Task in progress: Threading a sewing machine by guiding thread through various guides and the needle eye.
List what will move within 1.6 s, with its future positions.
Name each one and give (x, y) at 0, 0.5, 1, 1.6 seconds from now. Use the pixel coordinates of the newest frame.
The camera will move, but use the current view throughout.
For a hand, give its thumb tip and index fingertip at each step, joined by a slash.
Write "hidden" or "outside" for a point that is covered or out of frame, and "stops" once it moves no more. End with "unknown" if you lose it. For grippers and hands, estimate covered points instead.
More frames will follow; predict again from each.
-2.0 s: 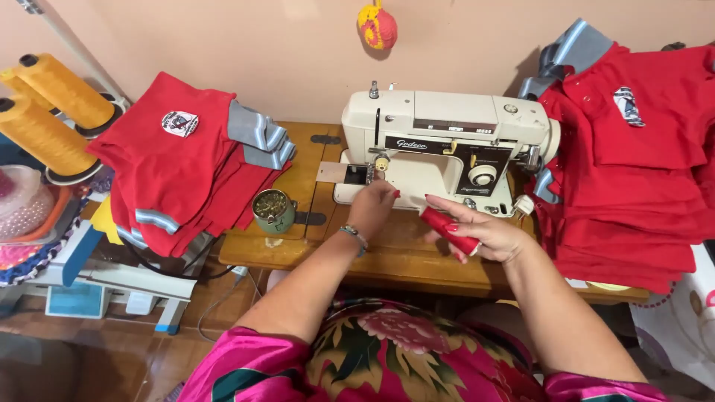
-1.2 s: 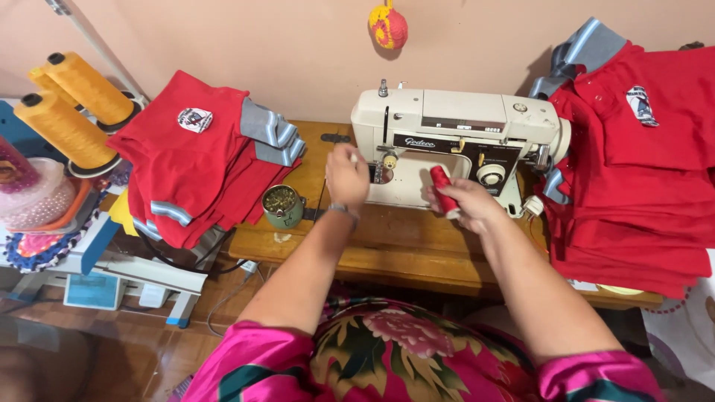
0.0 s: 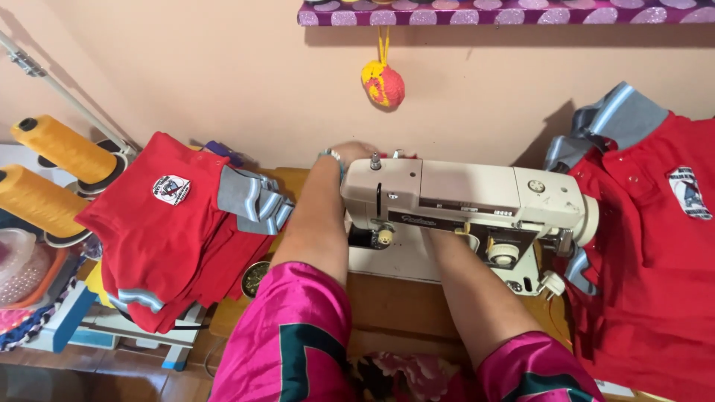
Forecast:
strand of red thread: hidden (446, 152) (447, 134) (474, 46)
left hand: (383, 153)/(383, 158) (446, 148)/(440, 140) (443, 121)/(443, 117) (462, 36)/(464, 32)
right hand: (447, 239)/(448, 240) (398, 223)/(401, 220) (406, 269)/(414, 250) (479, 54)/(478, 57)

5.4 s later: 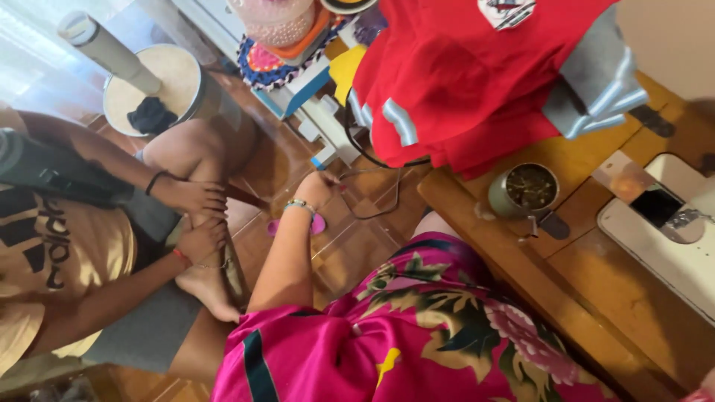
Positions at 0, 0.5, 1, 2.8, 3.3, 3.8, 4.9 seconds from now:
strand of red thread: (344, 185) (352, 177) hidden hidden outside outside outside
left hand: (340, 190)/(342, 186) (343, 180)/(346, 178) (466, 285)/(459, 287) outside outside outside outside

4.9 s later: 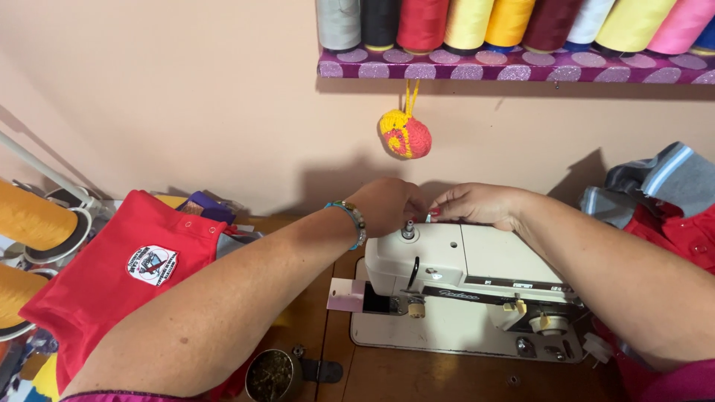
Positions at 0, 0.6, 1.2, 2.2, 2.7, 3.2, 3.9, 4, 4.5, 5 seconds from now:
strand of red thread: (430, 212) (430, 214) (428, 212) (428, 212) (435, 208) (451, 191) (447, 267) (444, 269) (441, 270) (440, 275)
left hand: (410, 218)/(422, 213) (412, 217)/(420, 214) (412, 215)/(419, 212) (414, 214)/(422, 210) (428, 207)/(430, 206) (455, 182)/(447, 184) outside outside (450, 280)/(432, 263) (443, 287)/(434, 274)
right hand: (427, 216)/(423, 224) (430, 218)/(426, 228) (428, 218)/(423, 226) (428, 219)/(424, 227) (434, 209)/(434, 219) (441, 200)/(437, 196) (458, 272)/(453, 269) (457, 272)/(451, 268) (450, 274)/(448, 273) (448, 278)/(449, 280)

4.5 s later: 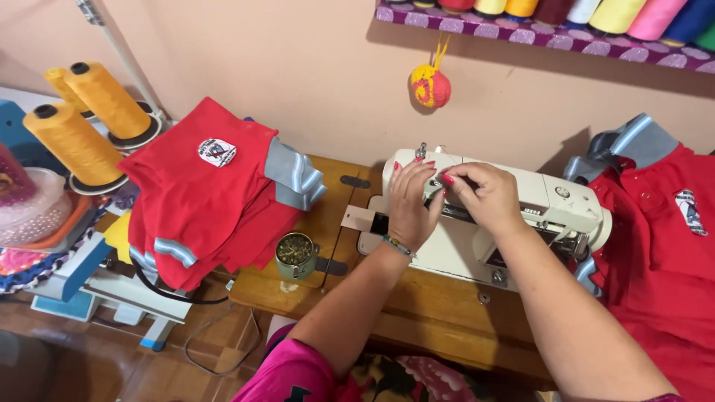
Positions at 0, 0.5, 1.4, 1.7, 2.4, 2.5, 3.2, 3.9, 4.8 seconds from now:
strand of red thread: (440, 176) (439, 178) (434, 196) (409, 224) (417, 231) (414, 231) (403, 228) (401, 219) (433, 217)
left hand: (445, 191)/(434, 170) (439, 190)/(434, 177) (429, 205)/(427, 206) (400, 230)/(408, 232) (416, 239)/(420, 234) (415, 239)/(417, 236) (396, 234)/(402, 232) (397, 220)/(399, 218) (434, 224)/(429, 226)
right hand: (446, 177)/(445, 176) (445, 180)/(445, 181) (465, 183)/(453, 166) (454, 198)/(430, 174) (455, 199)/(438, 174) stops

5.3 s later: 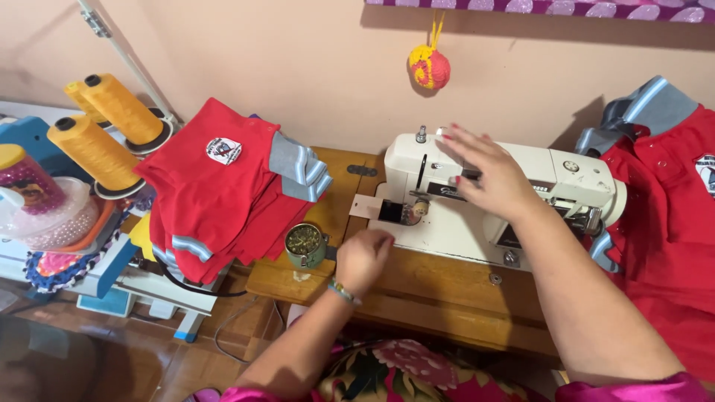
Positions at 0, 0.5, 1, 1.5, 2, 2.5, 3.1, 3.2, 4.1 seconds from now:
strand of red thread: (397, 232) (401, 250) (397, 254) (401, 239) (407, 188) (418, 188) (421, 182) (420, 182) (416, 179)
left hand: (389, 241)/(389, 240) (396, 262)/(400, 266) (393, 262)/(397, 264) (394, 244)/(396, 241) (384, 184)/(389, 182) (397, 192)/(395, 182) (408, 185)/(406, 172) (409, 185)/(408, 172) (405, 178)/(408, 172)
right hand: (456, 183)/(442, 139) (583, 216)/(620, 197) (559, 208)/(562, 184) (405, 242)/(404, 238) (426, 193)/(425, 187) (429, 189)/(427, 184) (428, 181)/(428, 181) (427, 182)/(426, 181) (424, 179)/(423, 178)

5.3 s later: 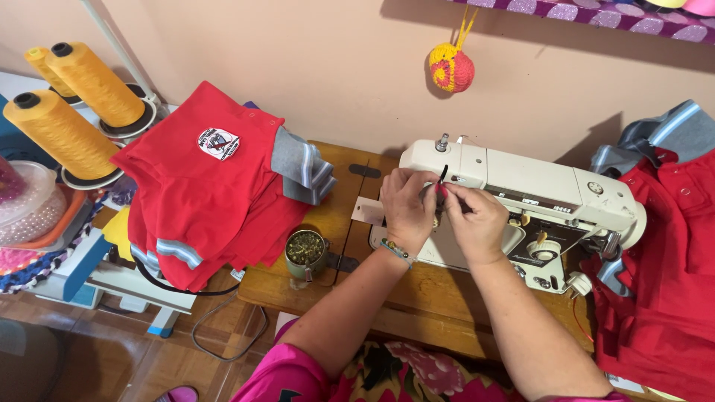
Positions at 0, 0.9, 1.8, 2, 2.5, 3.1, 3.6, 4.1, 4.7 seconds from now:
strand of red thread: (439, 189) (423, 233) (416, 235) (429, 222) (426, 230) (424, 225) (424, 229) (424, 206) (424, 217)
left hand: (433, 183)/(436, 182) (423, 220)/(432, 216) (395, 224)/(398, 221) (398, 220)/(401, 219) (405, 228)/(409, 227) (403, 225)/(406, 225) (402, 224)/(407, 222) (400, 224)/(406, 222) (398, 219)/(402, 221)
right hand: (448, 191)/(446, 187) (426, 241)/(426, 241) (445, 246)/(438, 241) (458, 218)/(453, 214) (451, 203)/(450, 199) (446, 205)/(447, 202) (448, 234)/(448, 231) (450, 189)/(457, 187) (451, 211)/(451, 212)

